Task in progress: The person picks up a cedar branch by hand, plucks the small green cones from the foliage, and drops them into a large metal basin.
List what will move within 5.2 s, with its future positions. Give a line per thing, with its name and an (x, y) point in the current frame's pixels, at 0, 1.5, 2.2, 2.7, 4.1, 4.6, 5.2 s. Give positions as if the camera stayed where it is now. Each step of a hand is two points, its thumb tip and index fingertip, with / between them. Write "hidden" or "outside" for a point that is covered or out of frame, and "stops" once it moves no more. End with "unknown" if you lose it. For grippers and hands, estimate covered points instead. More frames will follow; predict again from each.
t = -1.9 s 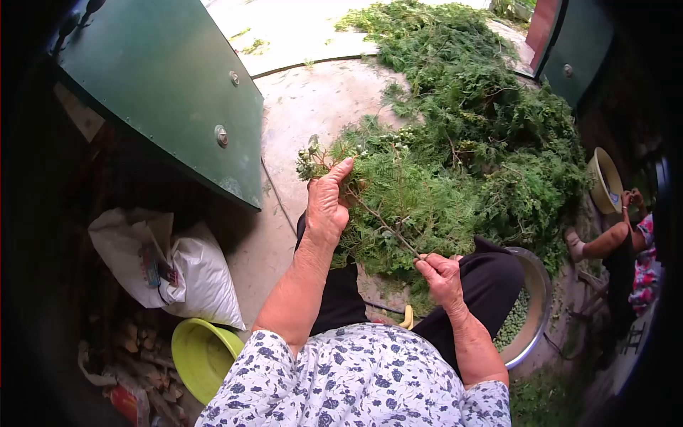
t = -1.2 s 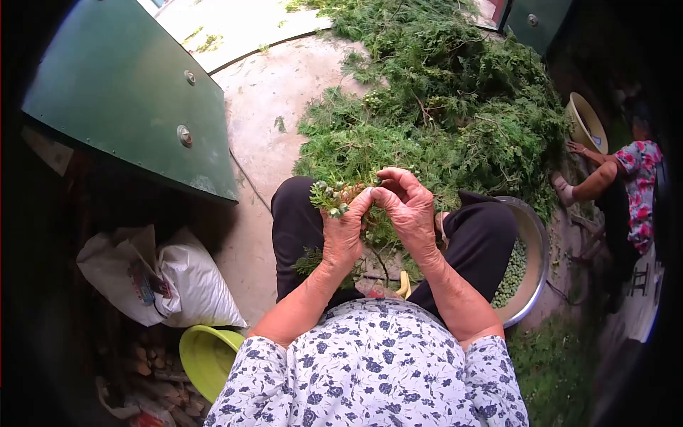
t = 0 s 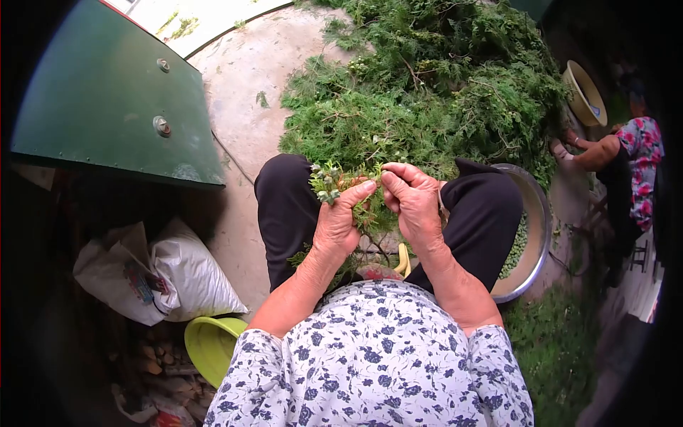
left hand: (371, 186)/(367, 179) (383, 196)/(380, 181) (378, 193)/(382, 190) (387, 195)/(387, 191) (391, 203)/(393, 201) (339, 164)/(348, 168) (337, 166)/(353, 170)
right hand: (388, 173)/(386, 169) (395, 183)/(394, 171) (401, 188)/(400, 169) (396, 175)/(389, 179) (417, 165)/(408, 170) (552, 211)/(553, 202) (561, 222)/(562, 216)

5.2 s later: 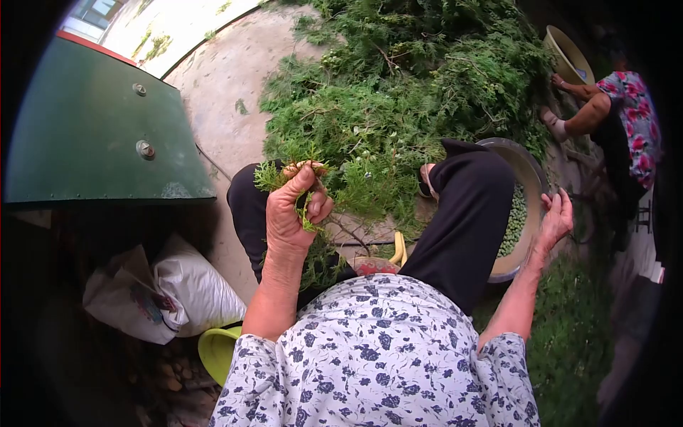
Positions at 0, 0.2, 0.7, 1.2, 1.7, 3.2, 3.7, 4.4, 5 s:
cedar branch with long stem: (329, 208) (333, 207) (336, 210) (347, 209) (331, 210) (313, 222) (315, 222) (316, 223) (325, 227)
left hand: (301, 169)/(318, 171) (306, 167)/(323, 169) (317, 173)/(334, 175) (318, 169)/(336, 172) (298, 172)/(308, 163) (359, 201)/(364, 203) (363, 204)/(367, 205) (374, 210)/(375, 220) (353, 200)/(367, 214)
right hand: (558, 193)/(558, 186) (466, 176)/(461, 165) (416, 170)/(412, 168) (524, 194)/(505, 190) (390, 196)/(386, 201) (407, 159)/(399, 164) (375, 194)/(372, 193) (356, 193)/(365, 187) (541, 167)/(526, 172)

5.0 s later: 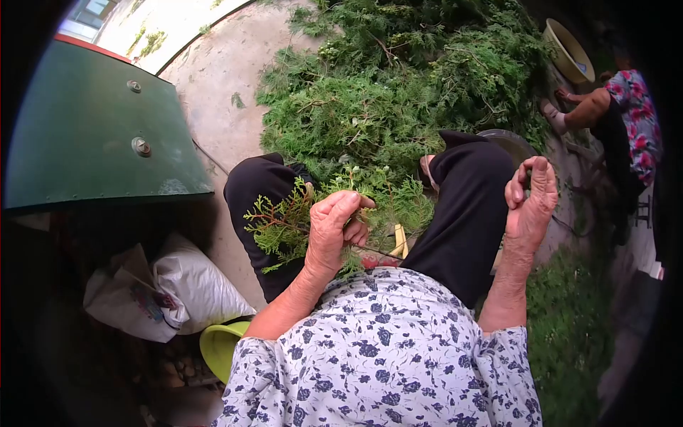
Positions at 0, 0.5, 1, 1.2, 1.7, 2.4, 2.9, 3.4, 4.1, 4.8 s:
cedar branch with long stem: (326, 222) (324, 224) (316, 230) (324, 228) (321, 224) (348, 225) (351, 223) (348, 228) (355, 224) (349, 226)
left hand: (354, 194)/(369, 208) (331, 195)/(351, 207) (335, 206)/(347, 220) (360, 225)/(364, 241) (360, 228)/(360, 232) (354, 210)/(357, 199) (353, 204)/(357, 202) (364, 221)/(365, 218) (368, 221)/(371, 223) (355, 210)/(354, 218)
right hand: (545, 161)/(530, 165) (563, 203)/(562, 199) (558, 189)/(563, 185) (490, 165)/(483, 156) (358, 204)/(356, 207) (364, 210)/(360, 212) (372, 202)/(373, 191) (386, 184)/(377, 186) (373, 195)/(371, 195) (435, 173)/(427, 171)

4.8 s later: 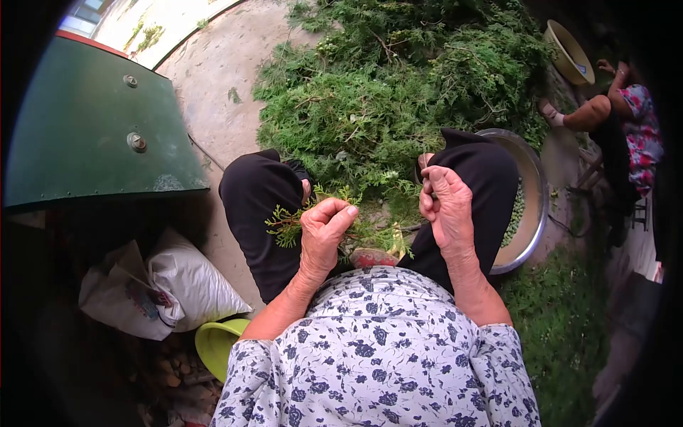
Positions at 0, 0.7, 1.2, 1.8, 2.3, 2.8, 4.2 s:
cedar branch with long stem: (347, 224) (364, 216) (364, 217) (357, 202) (327, 154) (325, 150) (334, 38)
left hand: (353, 208)/(353, 217) (373, 204)/(368, 193) (372, 209)/(365, 207) (348, 193)/(342, 189) (301, 190)/(289, 174) (309, 215)/(292, 195) (169, 74)/(175, 71)
right hand: (436, 172)/(427, 169) (380, 210)/(377, 206) (376, 205)/(377, 186) (539, 169)/(532, 156) (545, 209)/(546, 202) (543, 210)/(546, 201) (433, 90)/(425, 97)

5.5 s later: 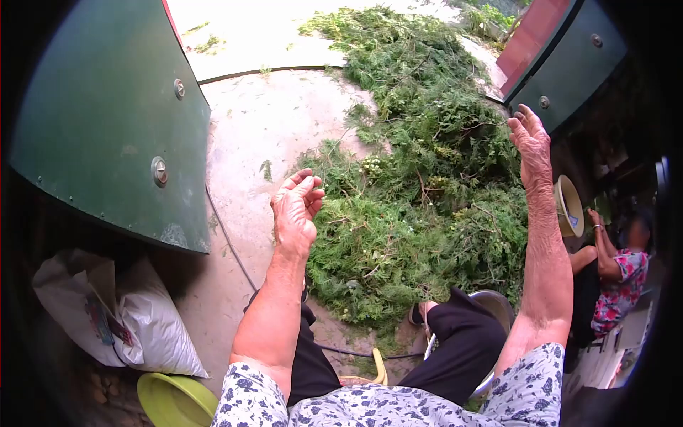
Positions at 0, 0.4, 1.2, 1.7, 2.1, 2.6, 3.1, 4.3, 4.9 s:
forked leafy cedar branch: hidden (364, 225) (362, 220) (397, 203) (414, 176) (376, 197) (414, 206) (449, 229) (442, 236)
left hand: (309, 177)/(307, 171) (298, 172)/(298, 170) (317, 172)/(320, 169) (341, 181)/(340, 177) (390, 183)/(366, 168) (361, 172)/(358, 174) (402, 199)/(399, 197) (426, 228)/(425, 217) (431, 238)/(428, 230)
right hand: (515, 118)/(517, 109) (421, 240)/(417, 239) (349, 226)/(348, 227) (417, 232)/(413, 225) (423, 237)/(417, 223) (380, 286)/(378, 264) (445, 208)/(440, 201) (444, 209)/(437, 205) (435, 219)/(425, 218)

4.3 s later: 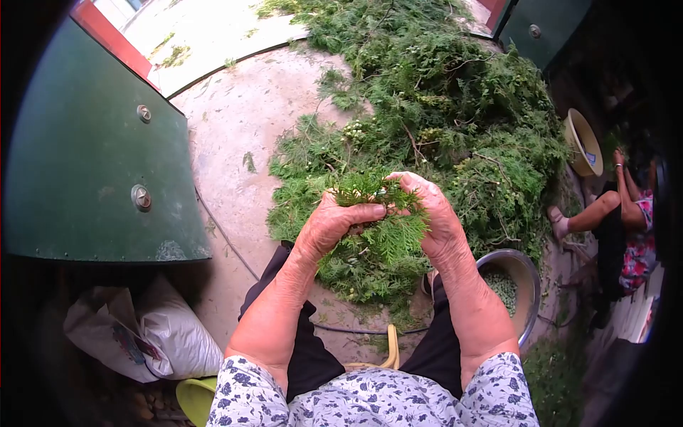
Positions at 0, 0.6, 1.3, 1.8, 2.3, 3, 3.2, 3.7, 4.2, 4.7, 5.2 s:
forked leafy cedar branch: (379, 219) (371, 230) (311, 201) (327, 207) (365, 199) (326, 204) (323, 198) (362, 211) (359, 213) (367, 223) (341, 211)
left hand: (381, 207)/(382, 192) (389, 219)/(389, 207) (279, 154)/(299, 153) (307, 166)/(331, 169) (386, 207)/(383, 187) (311, 165)/(314, 171) (284, 157)/(297, 170) (302, 161)/(265, 149) (361, 179)/(365, 177) (379, 203)/(375, 210) (306, 162)/(321, 166)
right hand: (404, 177)/(394, 174) (391, 194)/(379, 193) (443, 163)/(427, 172) (392, 183)/(392, 174) (383, 187)/(386, 191) (446, 162)/(435, 168) (417, 189)/(405, 197) (390, 198)/(386, 206) (362, 222)/(364, 231) (375, 191)/(381, 189) (425, 175)/(411, 187)

